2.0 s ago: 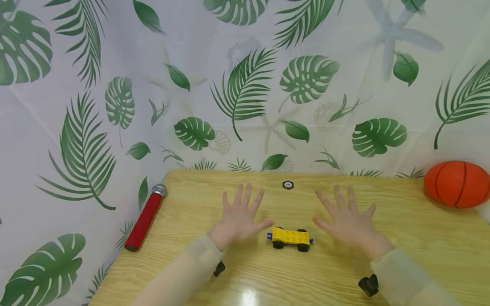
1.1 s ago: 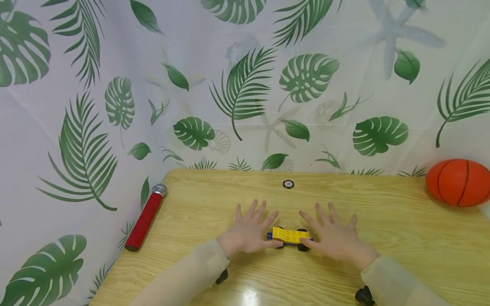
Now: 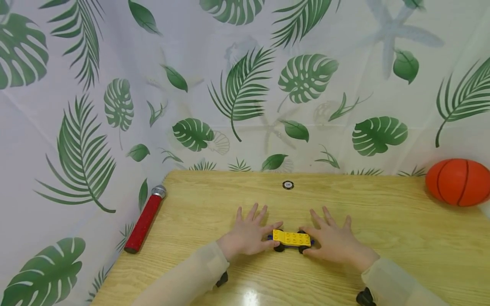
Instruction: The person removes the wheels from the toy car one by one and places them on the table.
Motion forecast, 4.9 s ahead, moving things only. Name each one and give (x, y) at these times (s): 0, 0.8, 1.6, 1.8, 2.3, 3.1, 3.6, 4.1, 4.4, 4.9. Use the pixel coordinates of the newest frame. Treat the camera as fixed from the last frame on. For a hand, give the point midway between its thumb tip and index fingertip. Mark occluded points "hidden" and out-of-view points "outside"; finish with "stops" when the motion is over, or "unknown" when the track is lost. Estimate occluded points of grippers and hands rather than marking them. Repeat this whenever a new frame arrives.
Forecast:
yellow and blue toy car: (292, 239) (291, 219) (290, 203) (290, 198) (291, 193) (281, 193) (281, 194) stops
black toy wheel: (302, 232) (303, 212) (304, 196) (304, 193) (307, 188) (297, 193) (296, 198) (294, 201) (297, 203) (297, 207)
black toy wheel: (279, 229) (278, 210) (277, 192) (278, 186) (278, 181) (275, 176) (276, 178) (274, 180) (277, 182) (280, 184)
left hand: (286, 225) (282, 206) (281, 193) (280, 189) (281, 185) (276, 180) (273, 180) (276, 182) (280, 185) (283, 187)
right hand: (304, 232) (306, 216) (308, 202) (307, 199) (307, 194) (302, 194) (303, 195) (299, 196) (296, 196) (296, 201)

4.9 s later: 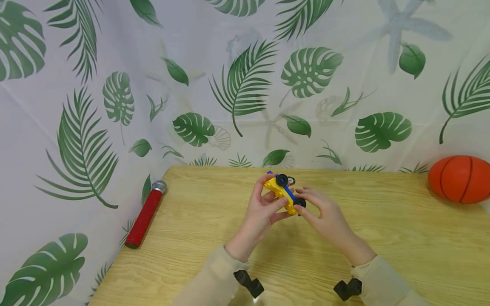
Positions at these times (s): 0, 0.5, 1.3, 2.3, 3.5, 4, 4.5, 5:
yellow and blue toy car: (283, 194) (282, 200) (283, 206) (278, 204) (271, 199) (267, 199) stops
black toy wheel: (299, 203) (299, 210) (298, 216) (301, 208) (306, 206) (310, 208) stops
black toy wheel: (282, 180) (284, 186) (286, 190) (279, 187) (269, 182) (265, 182) stops
left hand: (285, 183) (287, 187) (287, 191) (282, 190) (274, 185) (270, 184) stops
right hand: (298, 198) (299, 211) (297, 216) (301, 210) (308, 201) (312, 206) (315, 202) (313, 202)

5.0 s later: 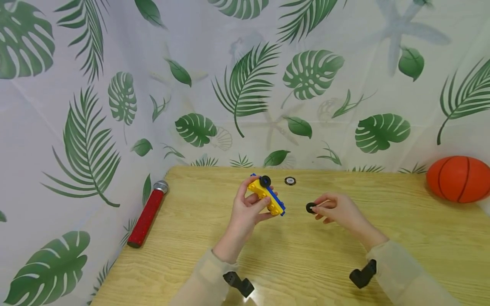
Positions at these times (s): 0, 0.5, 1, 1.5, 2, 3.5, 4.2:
yellow and blue toy car: (267, 196) (267, 199) (267, 198) (267, 197) (264, 196) (278, 204) (285, 210)
black toy wheel: (312, 207) (309, 212) (309, 215) (308, 217) (306, 219) stops
black toy wheel: (265, 181) (264, 184) (264, 183) (264, 182) (262, 182) (278, 188) (286, 194)
left hand: (270, 183) (270, 186) (270, 186) (270, 185) (268, 185) (281, 189) (289, 195)
right hand: (314, 202) (310, 205) (309, 207) (310, 211) (309, 212) (304, 182) (292, 195)

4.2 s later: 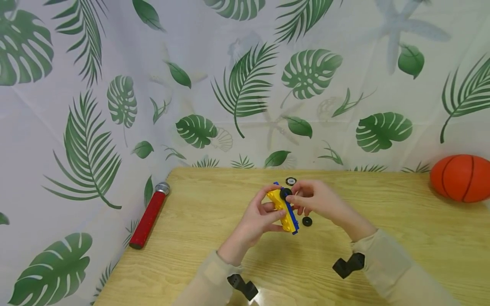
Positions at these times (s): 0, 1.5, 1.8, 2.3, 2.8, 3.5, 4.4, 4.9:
black toy wheel: (286, 194) (292, 199) (292, 199) (293, 200) (294, 201) (296, 200) (320, 200) (331, 208)
right hand: (292, 195) (292, 204) (293, 204) (295, 203) (296, 204) (298, 203) (321, 200) (332, 206)

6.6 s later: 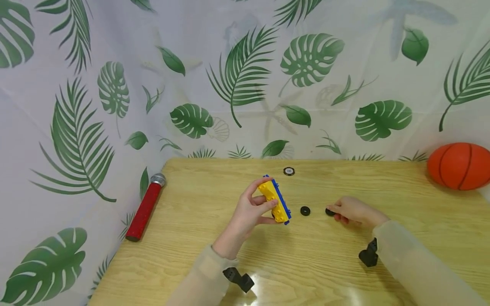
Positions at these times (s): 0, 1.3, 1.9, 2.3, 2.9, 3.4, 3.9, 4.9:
right hand: (331, 209) (331, 196) (313, 186) (304, 184) (301, 180) (291, 179) (292, 184) (295, 187)

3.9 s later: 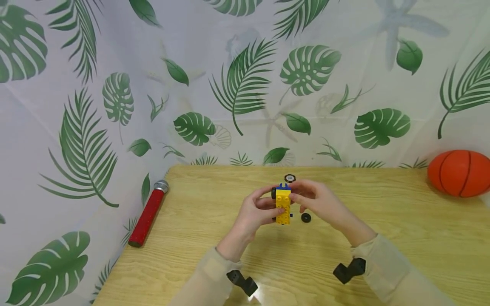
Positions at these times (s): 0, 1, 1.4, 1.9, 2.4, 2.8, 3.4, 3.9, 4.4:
yellow and blue toy car: (283, 206) (283, 202) (281, 203) (281, 204) (281, 207) (279, 206) (276, 201) stops
right hand: (292, 188) (295, 192) (297, 195) (295, 193) (294, 194) (294, 195) (291, 195) (291, 197) (295, 208)

